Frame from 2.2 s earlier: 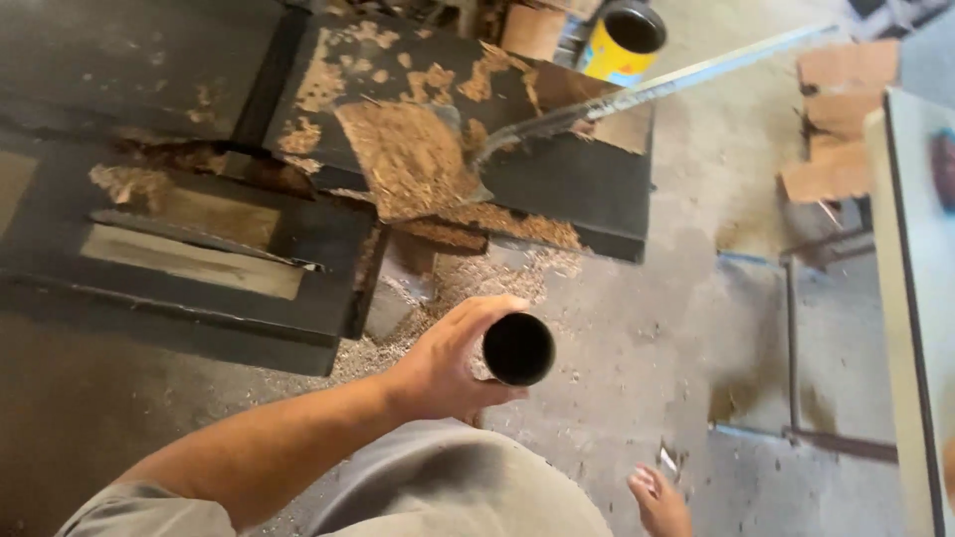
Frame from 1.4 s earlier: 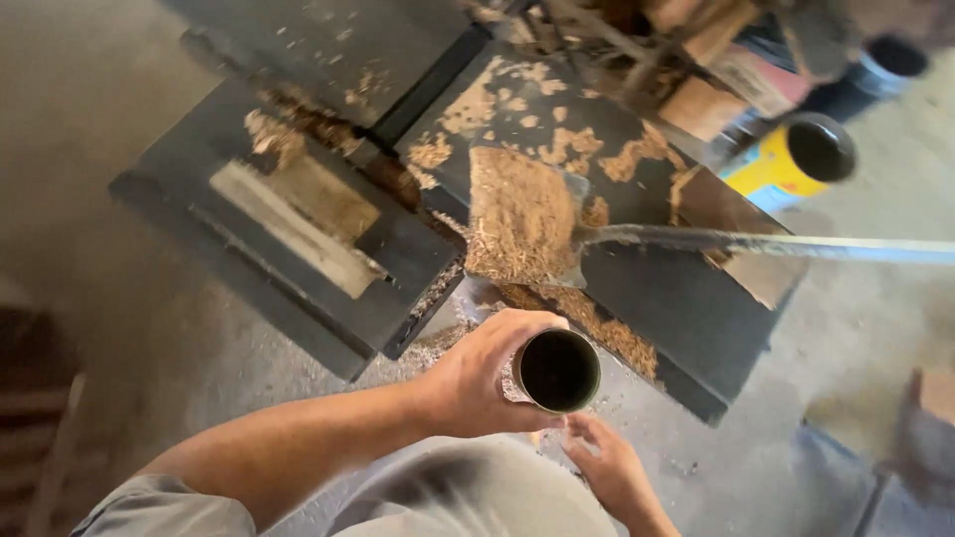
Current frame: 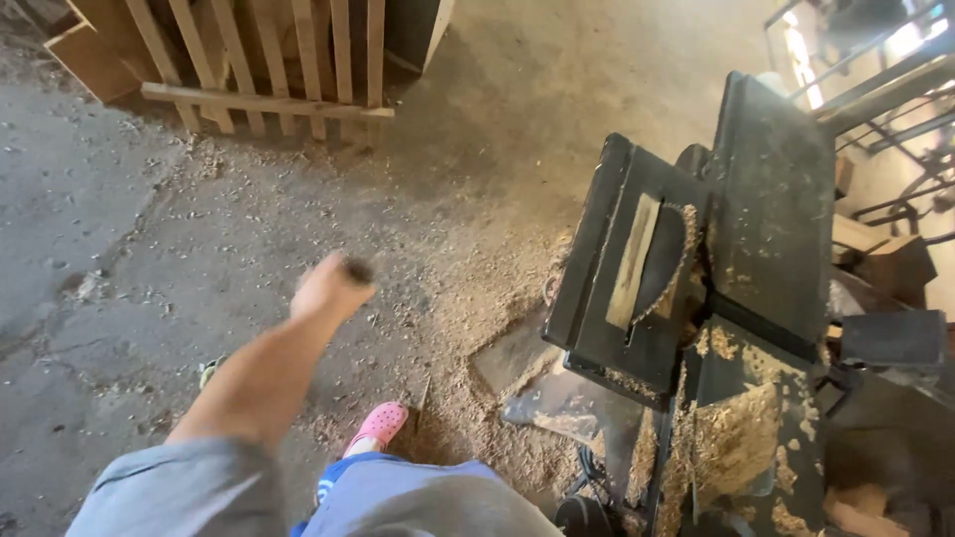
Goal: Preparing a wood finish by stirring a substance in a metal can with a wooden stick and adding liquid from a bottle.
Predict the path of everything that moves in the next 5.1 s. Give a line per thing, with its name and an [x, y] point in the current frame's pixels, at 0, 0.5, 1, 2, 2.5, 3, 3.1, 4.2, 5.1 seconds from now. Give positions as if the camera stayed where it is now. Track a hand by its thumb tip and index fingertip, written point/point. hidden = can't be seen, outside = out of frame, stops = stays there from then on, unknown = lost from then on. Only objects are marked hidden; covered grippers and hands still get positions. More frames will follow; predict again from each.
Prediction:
small open metal can with yellow label: [355, 273] [504, 133] [561, 313] outside outside outside outside outside outside
left hand: [373, 309]/[355, 290] [525, 174]/[495, 110] [565, 354]/[572, 273] outside outside [777, 512]/[780, 498] [778, 513]/[777, 496] outside outside

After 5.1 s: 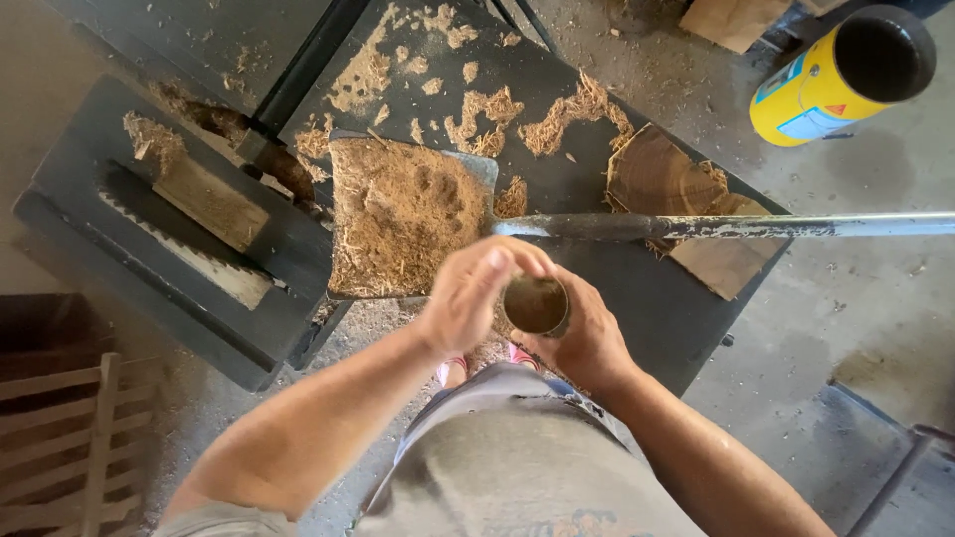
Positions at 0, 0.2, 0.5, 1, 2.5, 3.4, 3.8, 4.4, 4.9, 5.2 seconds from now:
small open metal can with yellow label: [536, 304] [555, 300] [568, 306] [576, 308] [513, 308] [513, 312] [518, 309] [509, 315] [510, 323] [505, 325]
left hand: [508, 247]/[543, 282] [449, 209]/[458, 219] [427, 194]/[425, 188] [445, 233]/[425, 225] [488, 227]/[512, 269] [472, 251]/[534, 280] [487, 308]/[537, 279] [487, 368]/[497, 301] [494, 391]/[491, 341] [485, 374]/[475, 333]
right hand: [511, 336]/[536, 272] [529, 333]/[556, 267] [543, 332]/[575, 276] [549, 331]/[584, 277] [481, 339]/[510, 273] [484, 340]/[514, 280] [492, 343]/[522, 273] [489, 349]/[513, 278] [489, 351]/[511, 288] [488, 353]/[510, 289]

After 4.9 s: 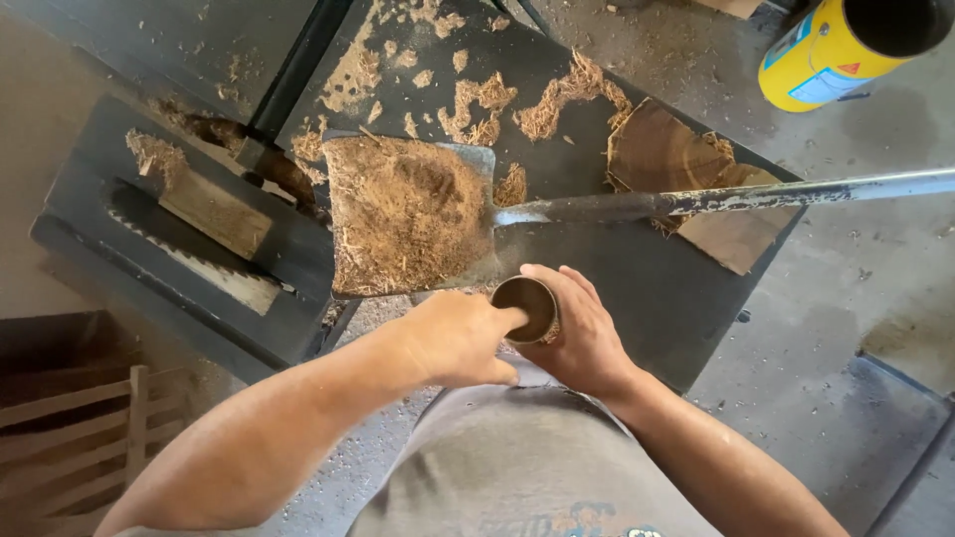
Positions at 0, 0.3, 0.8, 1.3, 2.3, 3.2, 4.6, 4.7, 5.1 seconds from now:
small open metal can with yellow label: [525, 310] [520, 313] [519, 307] [520, 315] [521, 319] [508, 316] [510, 336] [510, 336] [501, 326]
left hand: [513, 379]/[507, 330] [504, 363]/[490, 323] [491, 373]/[501, 314] [487, 333]/[493, 336] [545, 396]/[514, 345] [477, 383]/[478, 344] [494, 389]/[492, 352] [496, 384]/[493, 349] [476, 365]/[484, 338]
right hand: [506, 340]/[524, 275] [505, 342]/[523, 276] [514, 339]/[523, 273] [510, 348]/[508, 283] [517, 336]/[522, 282] [499, 342]/[505, 280] [502, 356]/[500, 299] [501, 354]/[502, 297] [493, 350]/[495, 291]

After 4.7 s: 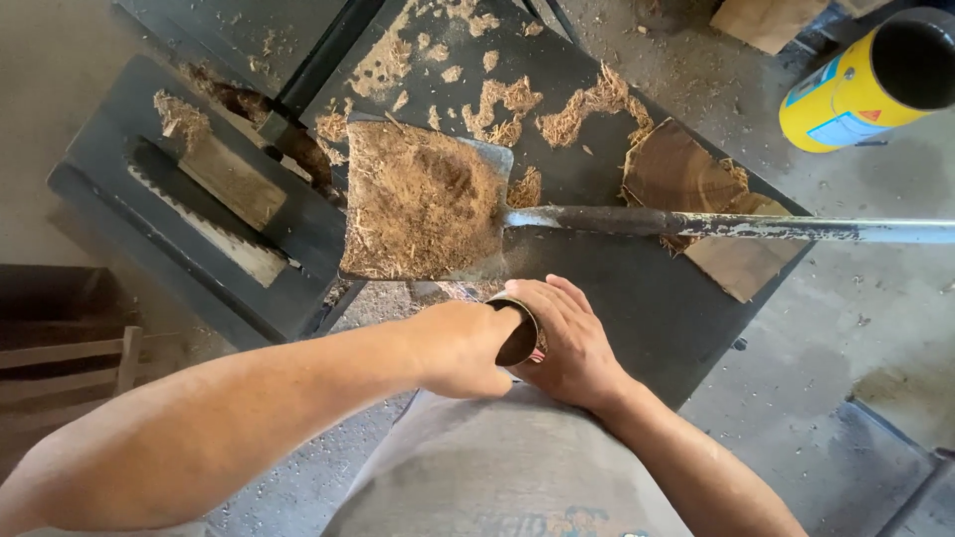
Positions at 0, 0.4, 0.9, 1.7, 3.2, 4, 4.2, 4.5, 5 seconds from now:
small open metal can with yellow label: [513, 331] [507, 320] [507, 323] [500, 323] [509, 321] [497, 320] [497, 318] [505, 317] [491, 321]
left hand: [496, 376]/[496, 342] [478, 355]/[488, 330] [517, 373]/[499, 350] [454, 347]/[475, 341] [474, 360]/[509, 307] [471, 370]/[498, 339] [476, 375]/[504, 336] [471, 361]/[511, 313] [474, 374]/[510, 337]
right hand: [502, 348]/[510, 292] [495, 343]/[505, 285] [510, 336]/[508, 287] [488, 351]/[496, 286] [495, 341]/[507, 282] [489, 337]/[501, 284] stops

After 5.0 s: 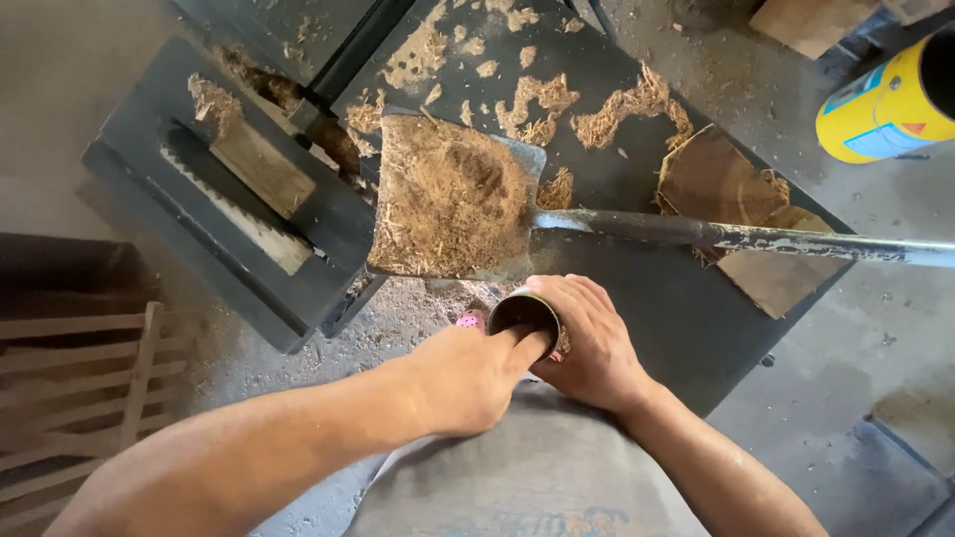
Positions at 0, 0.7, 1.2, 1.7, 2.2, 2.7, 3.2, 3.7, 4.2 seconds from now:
small open metal can with yellow label: [525, 328] [530, 334] [592, 340] [644, 344] [680, 368] [637, 389] [500, 439] [367, 495] outside
left hand: [504, 381]/[541, 344] [498, 367]/[534, 344] [609, 401]/[587, 350] [696, 425]/[658, 338] [667, 407]/[643, 371] [608, 405]/[617, 372] [521, 464]/[532, 427] outside outside
right hand: [522, 340]/[531, 294] [532, 342]/[527, 300] [584, 348]/[600, 299] [630, 368]/[651, 304] [672, 399]/[664, 313] [635, 413]/[622, 326] [497, 449]/[495, 391] [375, 512]/[361, 466] outside

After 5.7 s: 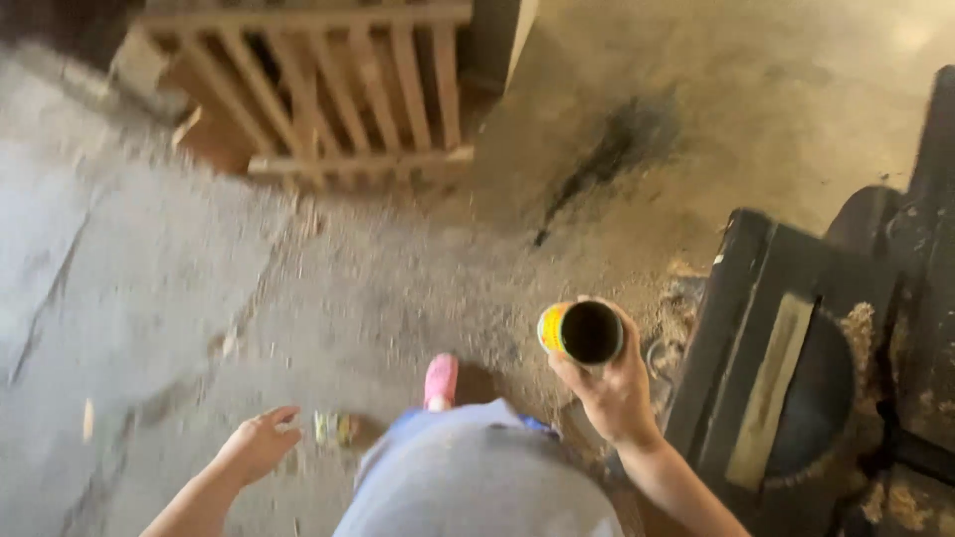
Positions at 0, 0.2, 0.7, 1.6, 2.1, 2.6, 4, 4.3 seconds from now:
small open metal can with yellow label: [582, 331] [608, 265] [748, 80] outside outside outside hidden hidden
left hand: [298, 421]/[300, 403] [342, 298]/[343, 275] [381, 213]/[378, 212] outside unknown
right hand: [555, 353]/[589, 303] [584, 273]/[625, 233] [746, 60]/[782, 45] outside outside outside unknown

